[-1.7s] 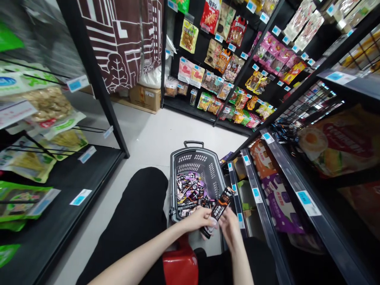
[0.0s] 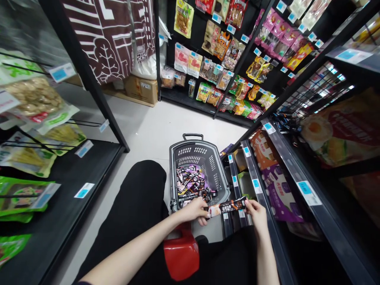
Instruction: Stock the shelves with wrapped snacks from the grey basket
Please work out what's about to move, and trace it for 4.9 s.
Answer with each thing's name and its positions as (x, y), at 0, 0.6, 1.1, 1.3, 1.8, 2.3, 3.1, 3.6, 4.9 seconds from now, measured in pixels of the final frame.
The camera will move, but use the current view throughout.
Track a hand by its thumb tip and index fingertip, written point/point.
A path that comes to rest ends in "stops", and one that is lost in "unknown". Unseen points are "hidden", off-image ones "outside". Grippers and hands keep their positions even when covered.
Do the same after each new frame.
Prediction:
black and orange snack stick packet: (227, 207) (228, 205) (228, 205) (227, 201) (218, 194) (206, 193) hidden hidden hidden
black and orange snack stick packet: hidden hidden hidden hidden hidden hidden hidden (325, 169) (217, 202)
left hand: (213, 218)/(209, 218) (210, 197)/(211, 194) (209, 197)/(205, 200) (208, 194)/(206, 199) (200, 190)/(202, 196) (192, 180)/(189, 186) (199, 187)/(198, 192) (200, 189)/(199, 193) (207, 189)/(211, 200)
right hand: (245, 200)/(244, 203) (251, 212)/(247, 209) (249, 207)/(251, 204) (248, 203)/(248, 201) (236, 193)/(237, 196) (224, 186)/(224, 188) (291, 144)/(289, 144) (347, 184)/(356, 185) (229, 200)/(233, 200)

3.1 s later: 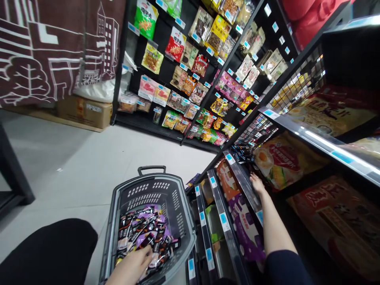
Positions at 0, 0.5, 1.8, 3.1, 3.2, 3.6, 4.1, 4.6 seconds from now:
black and orange snack stick packet: hidden (274, 202) (177, 272) outside outside (184, 281) (182, 281) (202, 254)
left hand: (152, 251)/(151, 260) (154, 254)/(152, 261) (163, 255)/(168, 271) (157, 276)/outside outside outside outside (155, 272)/(155, 276)
right hand: (250, 175)/(249, 175) (290, 215)/(296, 215) (193, 262)/(199, 257) outside outside/(199, 279) outside/(169, 274) (192, 265)/(192, 260) (214, 245)/(215, 243)

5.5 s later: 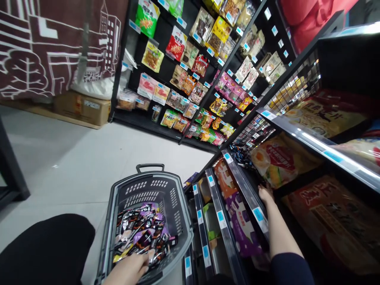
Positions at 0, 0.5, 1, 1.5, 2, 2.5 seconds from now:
black and orange snack stick packet: hidden (270, 182) (221, 241) outside outside outside
left hand: (144, 266)/(145, 272) (145, 263)/(149, 266) (181, 282)/(185, 229) outside outside outside
right hand: (260, 187)/(259, 186) (280, 180)/(283, 178) (256, 229)/(257, 220) outside outside (240, 265)/(230, 266)

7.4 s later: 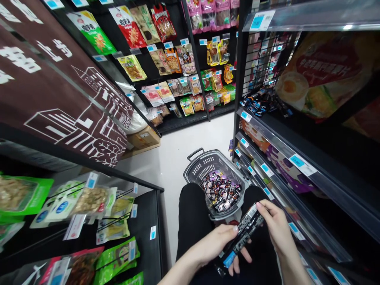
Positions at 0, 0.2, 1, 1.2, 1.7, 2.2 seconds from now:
black and orange snack stick packet: (242, 229) (243, 230) (233, 230) (244, 224) (242, 230) hidden
black and blue snack stick packet: (234, 252) (233, 251) (225, 248) (233, 245) (239, 227) (245, 211)
left hand: (239, 226)/(249, 245) (242, 231)/(245, 243) (248, 223)/(249, 227) (244, 240)/(245, 240) (220, 254)/(238, 245) (244, 234)/(243, 232)
right hand: (255, 205)/(254, 213) (256, 204)/(256, 212) (245, 213)/(243, 213) (260, 206)/(259, 207) (268, 212)/(263, 211) (236, 219)/(233, 209)

